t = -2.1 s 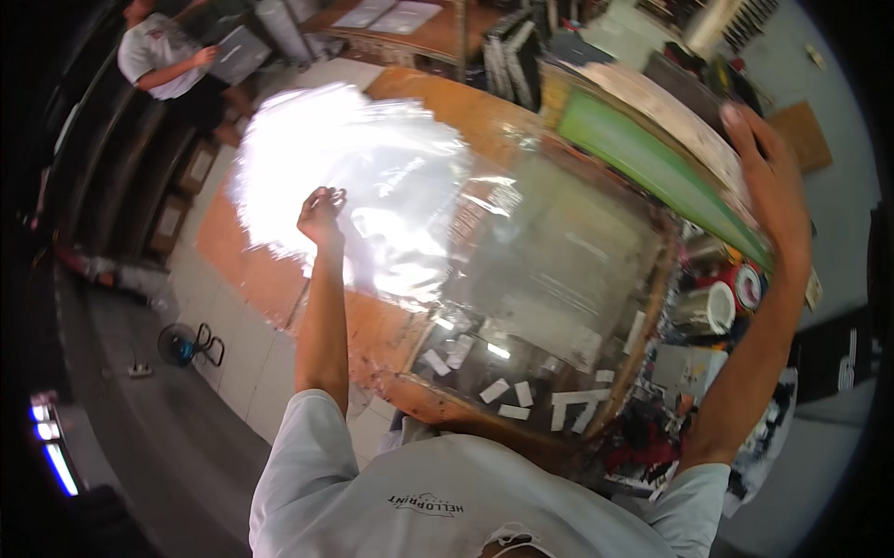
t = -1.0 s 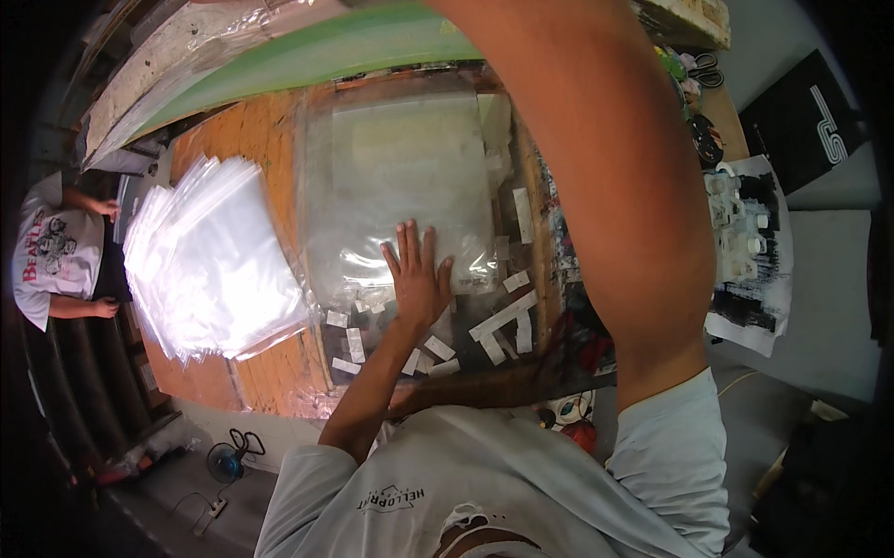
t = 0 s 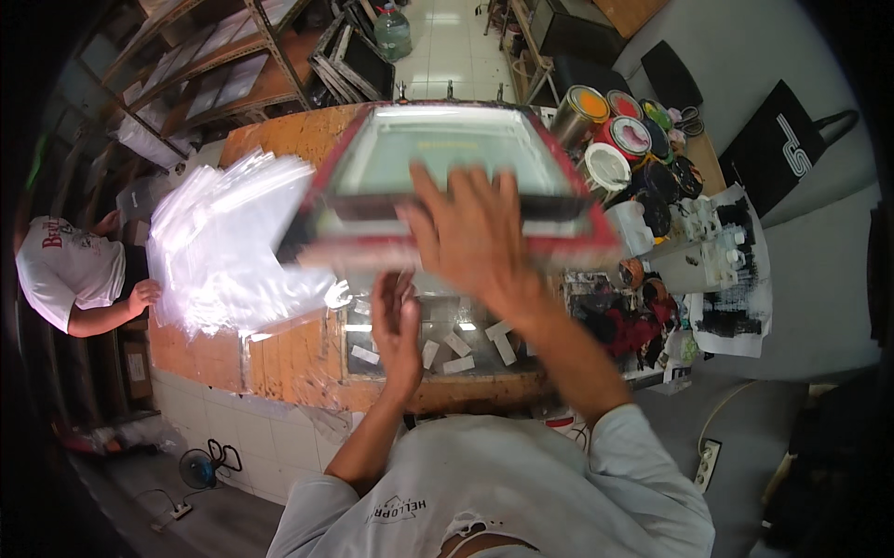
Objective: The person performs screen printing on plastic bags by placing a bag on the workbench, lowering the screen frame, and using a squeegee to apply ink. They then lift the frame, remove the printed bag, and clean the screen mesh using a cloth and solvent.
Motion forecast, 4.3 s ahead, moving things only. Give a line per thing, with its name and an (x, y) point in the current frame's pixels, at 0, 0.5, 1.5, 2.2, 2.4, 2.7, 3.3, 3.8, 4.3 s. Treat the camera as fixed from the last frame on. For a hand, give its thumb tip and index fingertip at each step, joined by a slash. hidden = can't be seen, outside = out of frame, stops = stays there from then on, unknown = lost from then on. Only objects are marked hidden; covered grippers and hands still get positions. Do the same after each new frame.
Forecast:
red screen printing frame: (450, 174) (444, 212) (444, 210) (407, 85) (440, 78) (472, 73) (408, 86) (407, 76) (454, 75)
dark squeegee: (454, 208) (454, 293) (450, 264) hidden hidden hidden (411, 5) hidden hidden
clear plastic bag: hidden hidden hidden (440, 218) (444, 228) (447, 211) (227, 259) hidden hidden
left hand: (413, 302)/(399, 273) (401, 318)/(412, 321) (395, 323)/(403, 329) (393, 124)/(400, 125) (393, 157)/(390, 150) (400, 137)/(397, 137) (197, 281)/(173, 294) (474, 259)/(470, 227) (467, 286)/(446, 257)
right hand: (411, 215)/(420, 169) (449, 293)/(426, 262) (445, 271)/(421, 227) (407, 21)/(439, 63) unknown

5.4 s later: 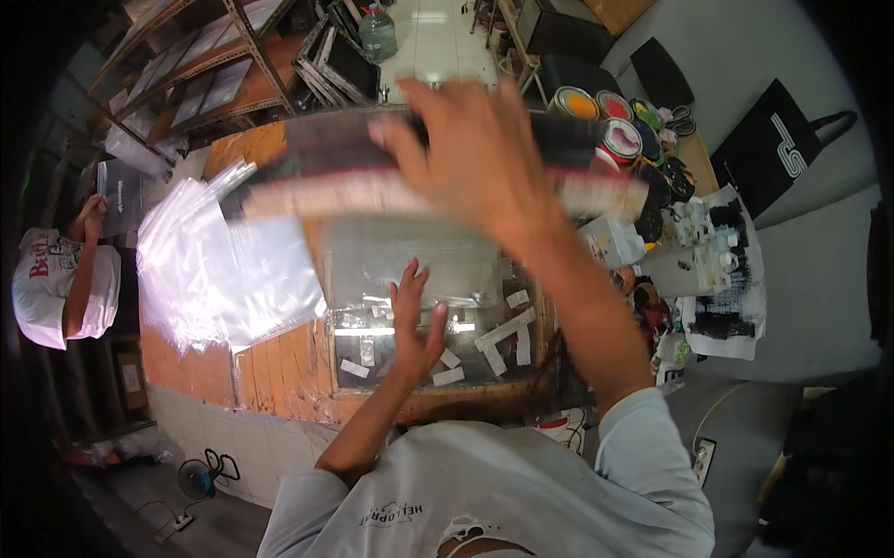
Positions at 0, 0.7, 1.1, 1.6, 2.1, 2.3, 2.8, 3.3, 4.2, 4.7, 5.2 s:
red screen printing frame: (440, 174) (430, 224) (430, 221) (431, 224) (431, 223) (429, 222) (425, 212) (406, 121) (389, 75) (393, 79) (437, 80)
dark squeegee: (440, 137) (445, 137) (440, 222) (441, 303) (434, 177) (435, 153) (444, 284) (424, 71) (381, 5) (379, 11) hidden
clear plastic bag: (412, 258) hidden hidden hidden hidden hidden hidden (431, 239) (284, 234) hidden hidden
clear plastic bag: hidden hidden hidden hidden hidden hidden hidden hidden hidden (278, 254) (445, 196)
left hand: (448, 308)/(423, 270) (391, 345)/(403, 344) (396, 343)/(404, 339) (395, 332)/(402, 329) (393, 341)/(402, 342) (393, 343)/(401, 345) (384, 331)/(389, 330) (341, 169)/(342, 159) (204, 271)/(205, 272) (394, 270)/(381, 243) (461, 276)/(446, 244)
right hand: (383, 135)/(412, 93) (450, 141)/(432, 123) (445, 230)/(418, 203) (441, 305)/(413, 278) (427, 182)/(406, 153) (426, 165)/(408, 132) (432, 298)/(408, 256) (357, 83)/(396, 51) outside (408, 8)/outside (370, 9)/(414, 25)

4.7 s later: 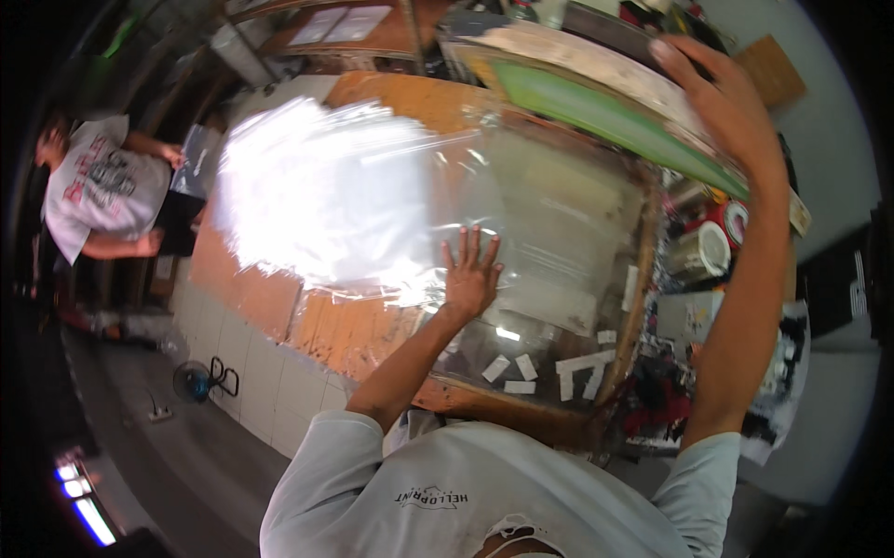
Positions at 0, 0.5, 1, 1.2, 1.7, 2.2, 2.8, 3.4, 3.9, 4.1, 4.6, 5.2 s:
red screen printing frame: (608, 100) (668, 133) (667, 147) (672, 148) (652, 140) (623, 139) (555, 237) (552, 235) (548, 235) (559, 234) (621, 119) (647, 113)
dark squeegee: (617, 31) hidden hidden hidden (614, 50) (630, 88) (547, 304) (560, 210) (555, 260) (564, 307) hidden hidden
clear plastic bag: (419, 216) (612, 229) (603, 243) (605, 243) (587, 249) (565, 256) hidden hidden hidden hidden (556, 238) (541, 231)
left hand: (499, 267)/(495, 236) (561, 295)/(559, 261) (543, 318)/(540, 287) (548, 318)/(544, 286) (543, 312)/(533, 277) (370, 259)/(356, 244) (488, 325)/(487, 328) (486, 332)/(488, 337) (487, 336)/(484, 342) (494, 330)/(495, 329) (532, 132)/(536, 137) (485, 149)/(481, 149)
right hand: (660, 51)/(672, 43) (665, 49)/(665, 72) (680, 61)/(669, 88) (682, 63)/(672, 95) (665, 61)/(666, 64) (633, 81)/(642, 76) (542, 308)/(535, 271) (557, 208)/(547, 180) (552, 271)/(545, 225) (551, 319)/(550, 270) (658, 56)/(680, 117) (659, 1)/(674, 36)

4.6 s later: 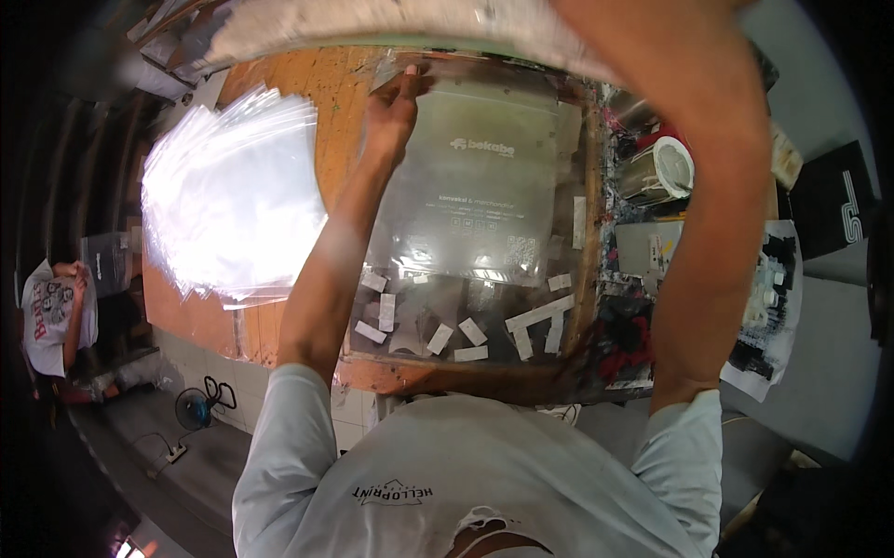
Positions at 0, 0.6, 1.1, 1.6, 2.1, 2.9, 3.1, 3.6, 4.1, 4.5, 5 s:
red screen printing frame: (468, 21) (532, 8) (475, 26) (486, 15) (556, 25) (548, 36) (537, 163) (477, 175) stops
dark squeegee: hidden hidden outside hidden hidden outside (553, 127) (497, 114) (485, 173) (476, 272) (482, 173)
clear plastic bag: (472, 184) (460, 178) (234, 199) hidden hidden hidden hidden hidden hidden hidden hidden
clear plastic bag: hidden hidden hidden (436, 184) (464, 178) (460, 177) (456, 231) hidden hidden hidden hidden
left hand: (418, 70)/(429, 75) (376, 103)/(375, 103) (210, 243)/(185, 249) (505, 238)/(504, 200) (490, 263)/(480, 228) (491, 267)/(481, 232) (483, 287)/(458, 237) (421, 308)/(426, 310) (429, 312)/(431, 310) (427, 303)/(434, 295) (424, 306)/(430, 302)
right hand: outside outside outside outside outside outside (460, 107)/(497, 40) (502, 122)/(481, 93) (488, 183)/(460, 147) (469, 279)/(451, 244) (475, 176)/(456, 145)

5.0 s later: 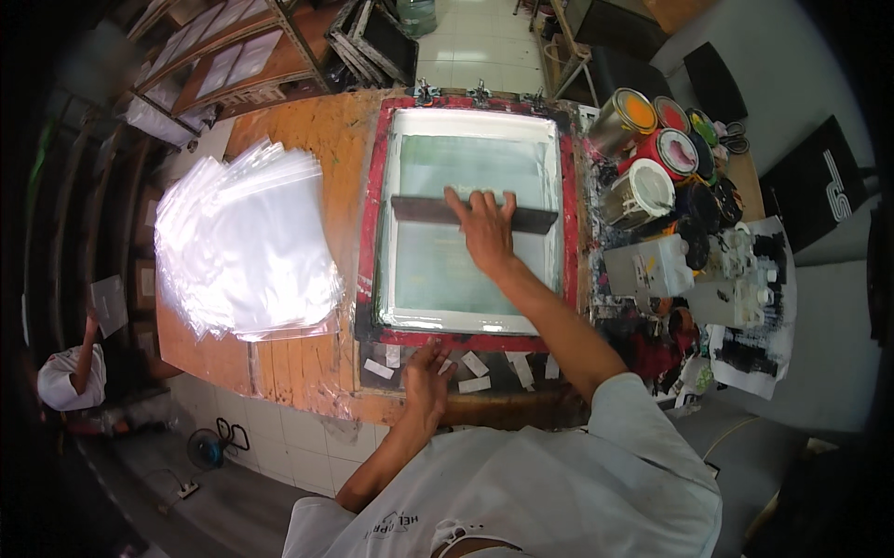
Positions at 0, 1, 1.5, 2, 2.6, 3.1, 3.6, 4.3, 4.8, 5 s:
red screen printing frame: (471, 223) (480, 210) (494, 86) (516, 83) (450, 59) (503, 79) (498, 91) (484, 90) (477, 225) (471, 222)
dark squeegee: (475, 215) (488, 277) hidden hidden outside hidden hidden hidden (482, 296) (474, 294)
clear plastic bag: hidden hidden (470, 229) (442, 220) (239, 245) hidden hidden hidden hidden hidden
left hand: (428, 342)/(434, 338) (405, 337)/(403, 316) (419, 149)/(417, 137) (344, 161)/(339, 160) (342, 284)/(325, 254) (517, 269)/(514, 231) (483, 309)/(467, 276) (484, 311)/(464, 279) (409, 352)/(425, 329) (421, 331)/(429, 331)
right hand: (469, 218)/(449, 190) (442, 296)/(448, 231) outside outside outside outside outside outside (464, 306)/(454, 267) (470, 298)/(452, 265)

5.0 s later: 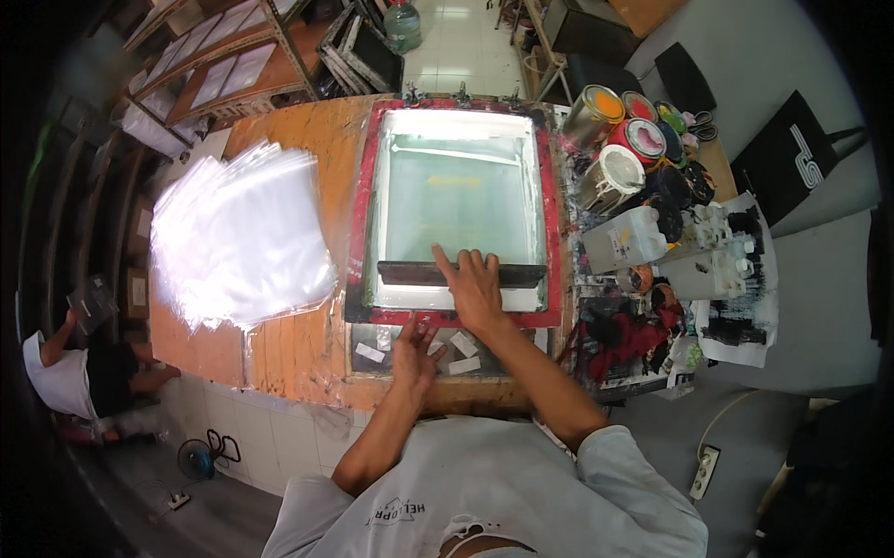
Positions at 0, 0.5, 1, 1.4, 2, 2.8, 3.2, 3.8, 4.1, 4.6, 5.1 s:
red screen printing frame: (455, 209) (456, 212) (451, 212) (449, 207) (452, 152) (450, 49) (431, 71) (430, 68) (476, 64) (467, 78) (470, 87)
dark squeegee: (461, 275) (460, 244) (459, 146) (459, 203) (461, 160) (437, 32) outside hidden hidden hidden (372, 30)
clear plastic bag: hidden hidden hidden hidden hidden (435, 205) (255, 239) hidden hidden hidden hidden
left hand: (411, 313)/(418, 318) (414, 316)/(419, 320) (413, 325)/(418, 334) (414, 321)/(414, 326) (379, 250)/(380, 214) (351, 150)/(350, 151) (191, 272)/(178, 284) (482, 261)/(479, 226) (484, 266)/(475, 232) (474, 292)/(460, 261) (476, 292)/(461, 261)
right hand: (457, 280)/(439, 248) (457, 250)/(436, 222) (451, 152)/(437, 121) (462, 210)/(434, 182) (419, 163)/(436, 111) outside outside (406, 3)/(455, 22) outside/(468, 3) outside/(461, 8) (429, 3)/(456, 18)

